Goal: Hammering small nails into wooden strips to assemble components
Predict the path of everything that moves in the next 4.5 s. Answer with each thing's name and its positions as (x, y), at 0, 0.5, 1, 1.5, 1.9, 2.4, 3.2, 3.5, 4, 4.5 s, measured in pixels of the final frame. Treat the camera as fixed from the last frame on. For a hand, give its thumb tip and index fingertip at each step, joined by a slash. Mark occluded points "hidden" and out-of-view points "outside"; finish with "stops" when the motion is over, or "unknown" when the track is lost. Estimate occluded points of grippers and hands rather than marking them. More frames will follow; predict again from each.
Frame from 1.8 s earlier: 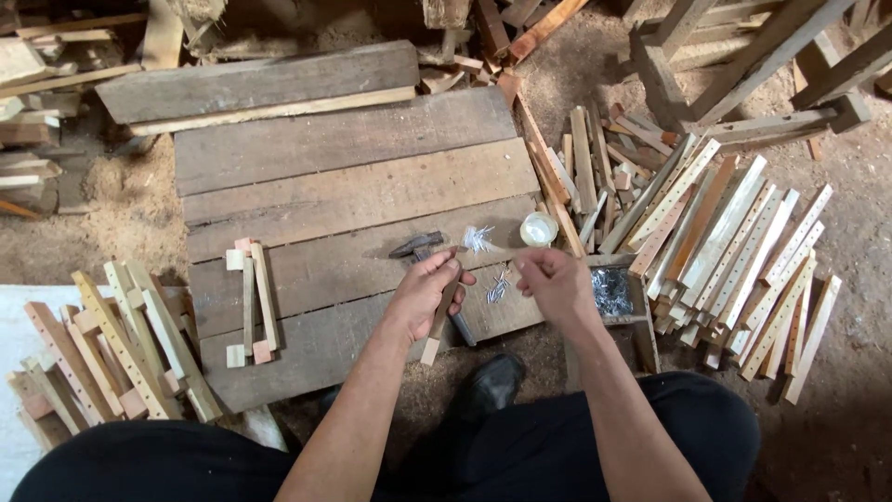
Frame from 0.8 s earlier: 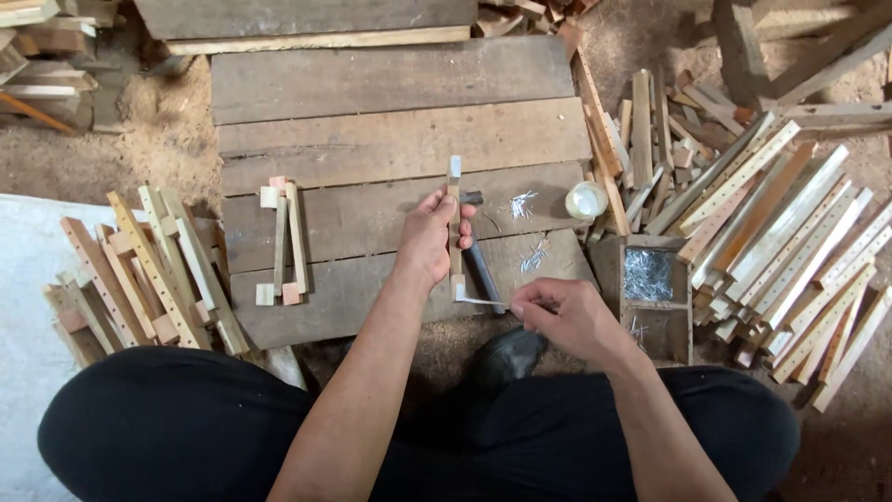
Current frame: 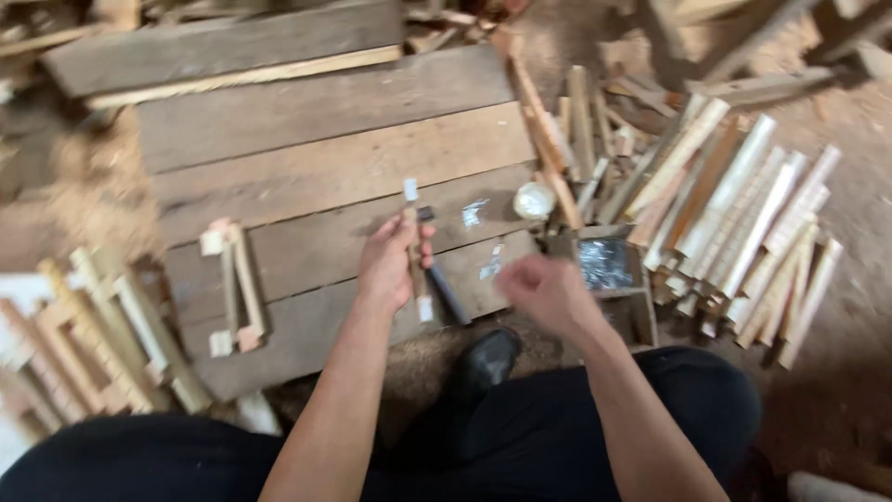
short wooden strip with end blocks: (417, 251) (475, 267) (461, 260) (456, 251) (463, 245) (463, 245) (463, 245) (463, 245) (457, 239) (420, 248)
long pale wooden strip with holes: (696, 192) (696, 192) (696, 192) (696, 192) (696, 192) (685, 191) (589, 157) (430, 204) (407, 244) (418, 252)
thin glue applicator stick: (490, 268) (544, 210) stops
left hand: (413, 216)/(416, 211) (473, 236)/(477, 238) (441, 241)/(434, 228) (428, 238)/(421, 226) (489, 229)/(482, 215) (681, 234)/(671, 225) (598, 179)/(587, 174) (443, 213)/(428, 198) (408, 235)/(401, 227) (418, 231)/(409, 225)
right hand: (501, 288)/(499, 280) (544, 218)/(550, 218) (450, 268)/(467, 277) (460, 264)/(466, 272) (531, 254)/(535, 266) (631, 255)/(638, 276) (572, 262)/(581, 266) (475, 249)/(481, 252) (455, 244)/(454, 250) (425, 252)/(424, 270)

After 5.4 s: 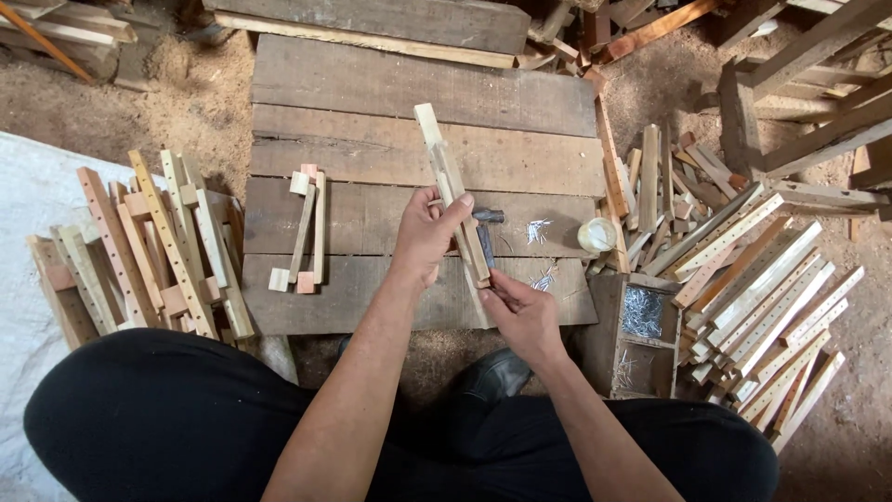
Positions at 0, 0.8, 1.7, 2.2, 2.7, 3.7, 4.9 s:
short wooden strip with end blocks: (461, 216) (461, 214) (469, 216) (491, 235) (483, 255) (476, 233) (458, 218)
long pale wooden strip with holes: (453, 218) (453, 216) (461, 217) (486, 231) (471, 255) (490, 244) (470, 218)
left hand: (471, 199)/(450, 193) (470, 197)/(451, 193) (480, 199)/(461, 192) (510, 224)/(487, 210) (457, 199)/(462, 183) (491, 221)/(483, 224) (472, 206)/(466, 209)
right hand: (480, 296)/(491, 267) (470, 298)/(486, 272) (483, 291)/(503, 276) (488, 266)/(483, 281) (496, 290)/(479, 303) (494, 286)/(477, 274) (476, 287)/(487, 276)

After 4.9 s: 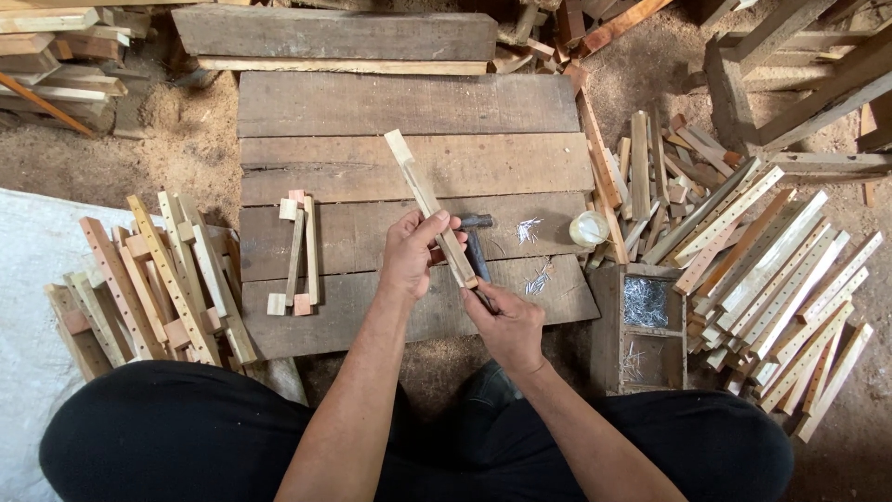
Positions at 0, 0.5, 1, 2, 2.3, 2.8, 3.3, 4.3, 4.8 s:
long pale wooden strip with holes: (438, 226) (452, 238) (423, 232) (413, 250) stops
left hand: (451, 213)/(447, 217) (468, 228)/(460, 225) (427, 226)/(432, 230) (419, 247)/(411, 245) (459, 231)/(450, 218) (498, 258)/(494, 245) (485, 250)/(481, 238) stops
right hand: (465, 292)/(474, 281) (455, 277)/(458, 295) (450, 255)/(450, 283) (428, 224)/(429, 218) (520, 242)/(522, 238) (525, 229)/(522, 230) (528, 232)/(529, 232) (537, 239)/(546, 231) (539, 235)/(535, 231)

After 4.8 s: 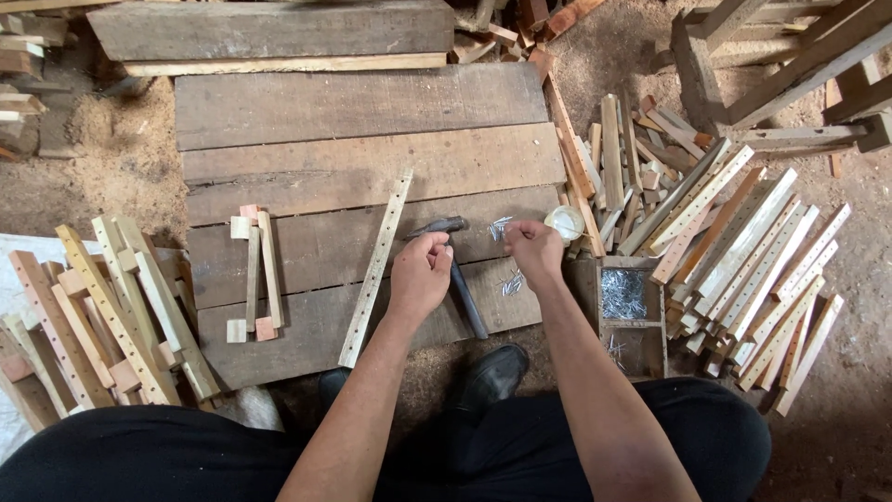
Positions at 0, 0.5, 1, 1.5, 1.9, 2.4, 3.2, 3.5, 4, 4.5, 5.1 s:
dark-handled hammer: (454, 266) (454, 266) (454, 266) (451, 263) (449, 261) (455, 254) (416, 236) (415, 236) (414, 224) (416, 222) (412, 236)
small silver nail: (507, 227) (507, 233) (421, 242) (383, 223) (386, 221) (389, 218) hidden hidden hidden hidden hidden
left hand: (449, 252)/(447, 240) (449, 253)/(447, 241) (416, 246)/(421, 241) (383, 222)/(386, 220) (386, 221)/(387, 216) (390, 225)/(391, 218) (390, 221)/(391, 223) (393, 224)/(391, 221) (390, 227)/(389, 221) (385, 231)/(384, 222) (384, 232)/(388, 221)
right hand: (511, 232)/(506, 227) (511, 225)/(514, 222) (428, 234)/(425, 236) (441, 280)/(462, 274) (442, 272)/(461, 275) (447, 269)/(451, 261) (429, 260)/(425, 225) (427, 263)/(420, 226) (426, 248)/(421, 214) (419, 246)/(415, 218) (412, 259)/(414, 247)

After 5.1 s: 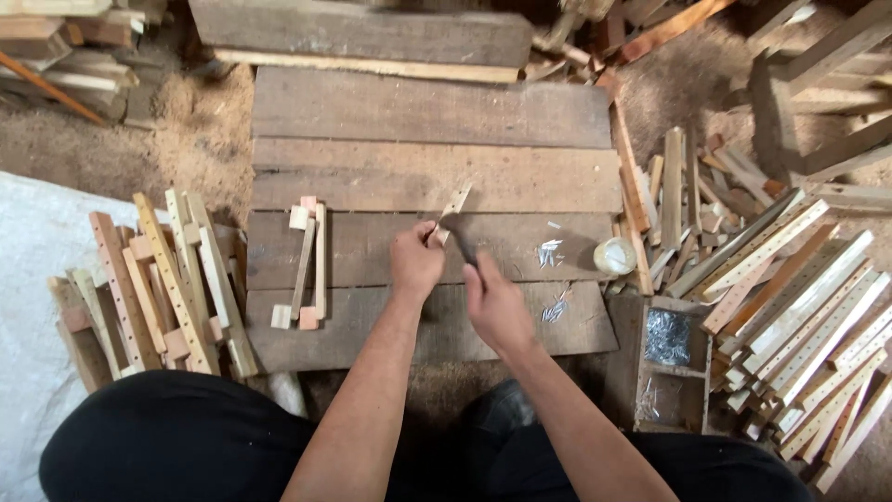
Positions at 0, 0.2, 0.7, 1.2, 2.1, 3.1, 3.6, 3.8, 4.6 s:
long pale wooden strip with holes: (422, 266) (420, 266) (422, 267) (421, 265) (430, 257) (452, 275) (433, 278) (425, 277) (421, 280)
dark-handled hammer: (466, 250) (475, 249) (468, 248) (479, 251) (510, 288) stops
small silver nail: hidden hidden hidden hidden hidden hidden (494, 253) (468, 250) (443, 240)
left hand: (433, 239)/(437, 229) (436, 238)/(440, 228) (436, 237)/(442, 232) (436, 238)/(438, 225) (423, 268)/(425, 242) (509, 258)/(502, 237) (459, 268)/(443, 252) (447, 254)/(435, 230) (441, 242)/(445, 239)
right hand: (461, 271)/(463, 260) (467, 272)/(468, 252) (462, 266)/(467, 267) (458, 271)/(466, 281) (466, 309)/(468, 320) (547, 236)/(545, 239) (501, 247)/(503, 241) (474, 245)/(473, 240) (483, 288)/(513, 283)

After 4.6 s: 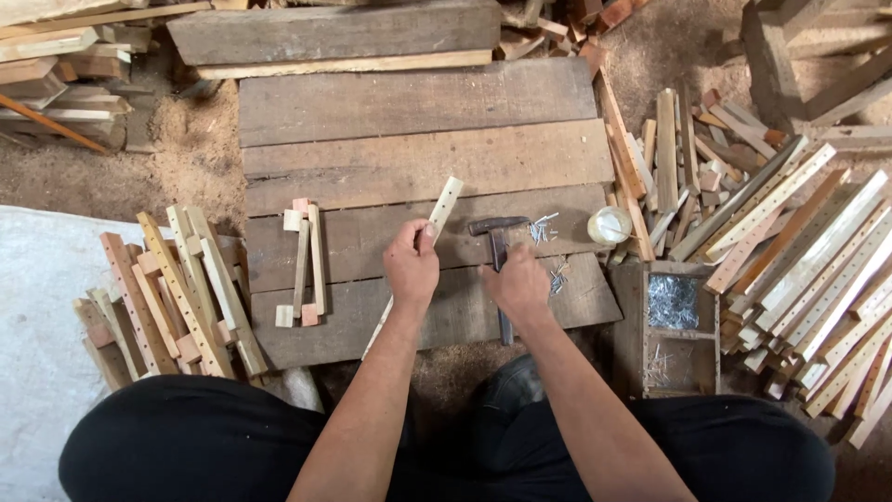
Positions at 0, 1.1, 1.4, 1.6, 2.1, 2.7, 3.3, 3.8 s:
dark-handled hammer: (499, 262) (465, 247) (466, 246) (466, 243) (470, 240) (458, 252) (468, 250) (474, 252)
left hand: (427, 229)/(431, 226) (435, 237)/(439, 232) (434, 233)/(438, 229) (434, 237)/(432, 227) (446, 243)/(435, 238) (443, 245)/(433, 244) (441, 243)/(434, 241) (439, 250)/(433, 249)
right hand: (477, 272)/(507, 264) (475, 278)/(474, 261) (475, 276)/(473, 280) (470, 269)/(474, 276) (476, 267)/(474, 286) (459, 279)/(469, 296) (468, 280)/(478, 294) (481, 282)/(475, 283)

